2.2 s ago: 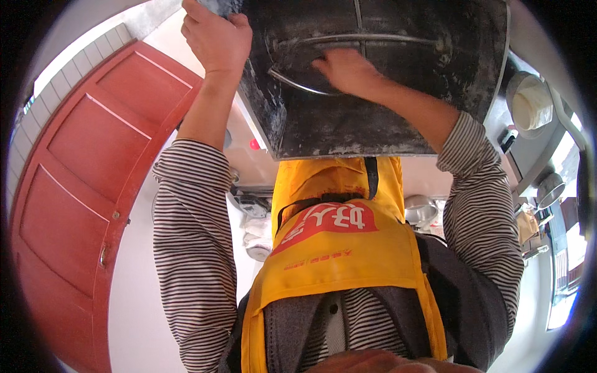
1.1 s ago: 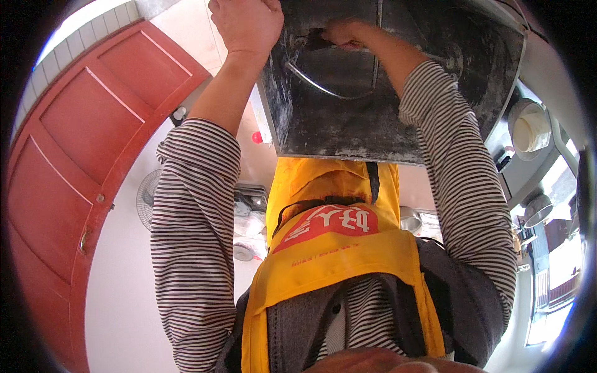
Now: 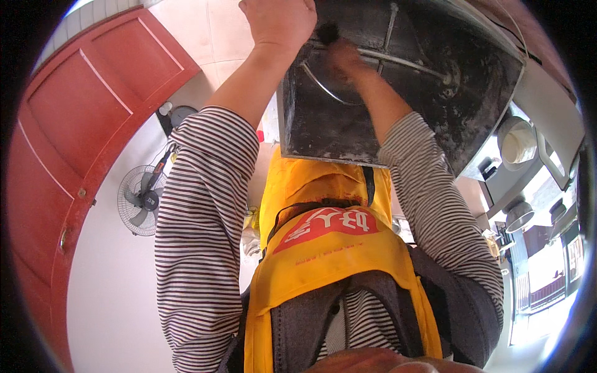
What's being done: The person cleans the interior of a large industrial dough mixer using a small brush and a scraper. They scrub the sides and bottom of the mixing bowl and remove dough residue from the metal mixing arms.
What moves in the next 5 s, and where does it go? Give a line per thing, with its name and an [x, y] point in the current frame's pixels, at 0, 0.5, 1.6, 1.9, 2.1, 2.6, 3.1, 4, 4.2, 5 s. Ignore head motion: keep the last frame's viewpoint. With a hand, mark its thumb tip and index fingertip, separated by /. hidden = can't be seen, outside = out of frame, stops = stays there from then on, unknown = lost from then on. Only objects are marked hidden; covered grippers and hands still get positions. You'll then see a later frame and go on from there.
small dark scraper with wooden handle: [329, 35] [322, 32] [328, 30] [316, 23] [312, 34] [315, 30] [307, 33] [311, 29] [323, 22] [333, 49]
right hand: [337, 64]/[338, 61] [328, 38]/[327, 38] [338, 38]/[344, 41] [333, 38]/[335, 36] [327, 45]/[327, 41] [320, 38]/[330, 48] [325, 46]/[328, 47] [324, 34]/[329, 32] [333, 26]/[332, 23] [338, 54]/[346, 54]

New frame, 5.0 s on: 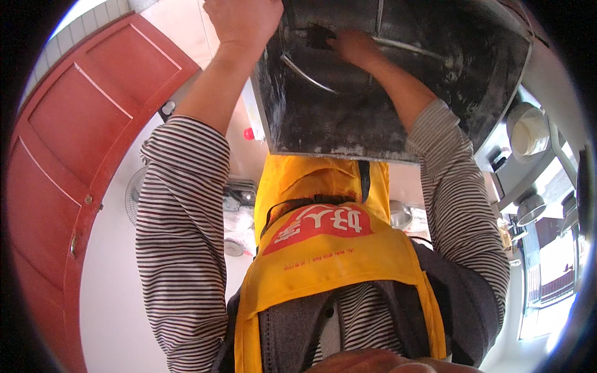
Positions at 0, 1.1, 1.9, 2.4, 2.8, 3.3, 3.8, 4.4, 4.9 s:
small dark scraper with wooden handle: [322, 38] [318, 34] hidden hidden [319, 42] [309, 42] [310, 45] [308, 44] [300, 49]
right hand: [327, 43]/[336, 42] [321, 38]/[328, 44] [294, 12]/[292, 5] [334, 25]/[339, 16] [326, 48]/[330, 48] [321, 51]/[320, 48] [322, 53]/[323, 52] [321, 51]/[319, 50] [308, 58]/[308, 56]

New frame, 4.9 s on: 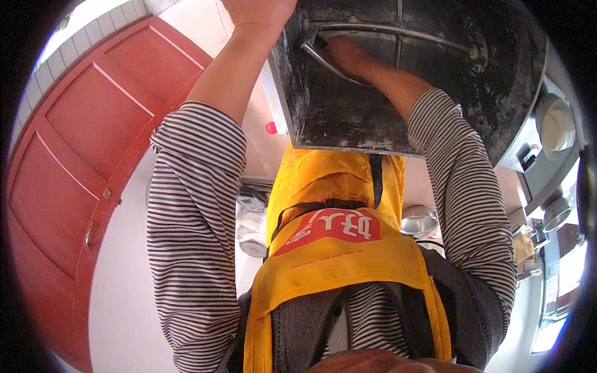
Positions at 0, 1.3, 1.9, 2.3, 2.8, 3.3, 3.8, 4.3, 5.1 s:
small dark scraper with wooden handle: [321, 43] [315, 17] [321, 3] hidden hidden hidden [378, 28] [375, 38] [388, 14]
right hand: [330, 52]/[330, 50] [323, 22]/[334, 21] [325, 11]/[329, 6] [318, 3]/outside [295, 5]/outside [333, 0]/outside [384, 30]/[396, 33] [383, 43]/[396, 46] [387, 24]/[397, 26]

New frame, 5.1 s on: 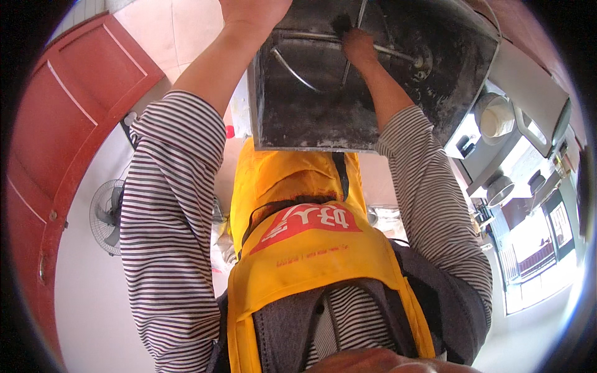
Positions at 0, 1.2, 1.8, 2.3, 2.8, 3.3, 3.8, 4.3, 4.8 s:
small dark scraper with wooden handle: [343, 27] [325, 21] [341, 20] [342, 19] [310, 34] [311, 31] [331, 28] [331, 30] [311, 25]
right hand: [341, 36]/[349, 38] [334, 38]/[329, 31] [355, 40]/[347, 29] [349, 31]/[345, 26] [323, 31]/[320, 26] [329, 30]/[329, 26] [340, 36]/[342, 33] [337, 35]/[344, 32] [322, 30]/[330, 30]

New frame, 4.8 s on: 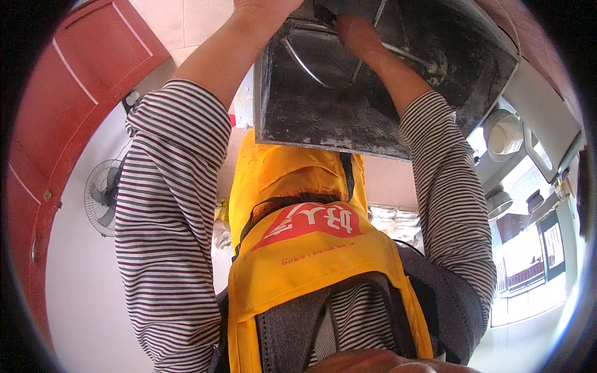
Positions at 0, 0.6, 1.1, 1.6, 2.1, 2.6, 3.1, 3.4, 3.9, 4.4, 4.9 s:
small dark scraper with wooden handle: [328, 17] [346, 24] [353, 43] [326, 37] [337, 46] [413, 66] [365, 44] [388, 34] [396, 14] [381, 25] [381, 23]
right hand: [339, 24]/[347, 25] [345, 38]/[355, 40] [361, 53]/[359, 44] [347, 49]/[343, 41] [347, 56]/[353, 56] [419, 84]/[412, 65] [393, 68]/[382, 47] [403, 57]/[398, 36] [403, 37]/[400, 20] [386, 16]/[378, 16] [391, 16]/[379, 14]

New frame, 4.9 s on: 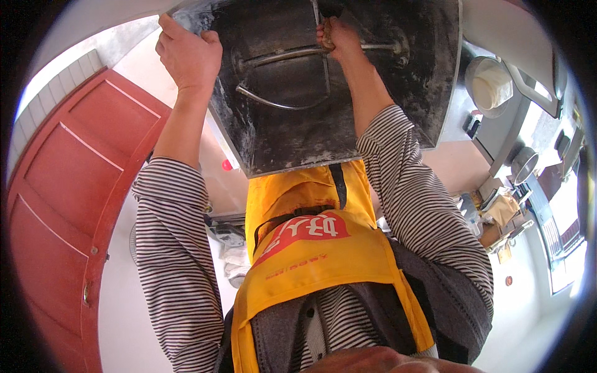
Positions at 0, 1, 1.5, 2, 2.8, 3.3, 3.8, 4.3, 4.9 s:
small dark scraper with wooden handle: [327, 28] [369, 49] [372, 51] [370, 50] [388, 40] [385, 42] [383, 44] [375, 38] [372, 40]
right hand: [333, 18]/[321, 21] [376, 61]/[372, 53] [387, 66]/[387, 64] [383, 63]/[379, 53] [389, 53]/[388, 47] [387, 49]/[393, 47] [385, 46]/[389, 43] [376, 43]/[378, 40] [371, 43]/[374, 37]

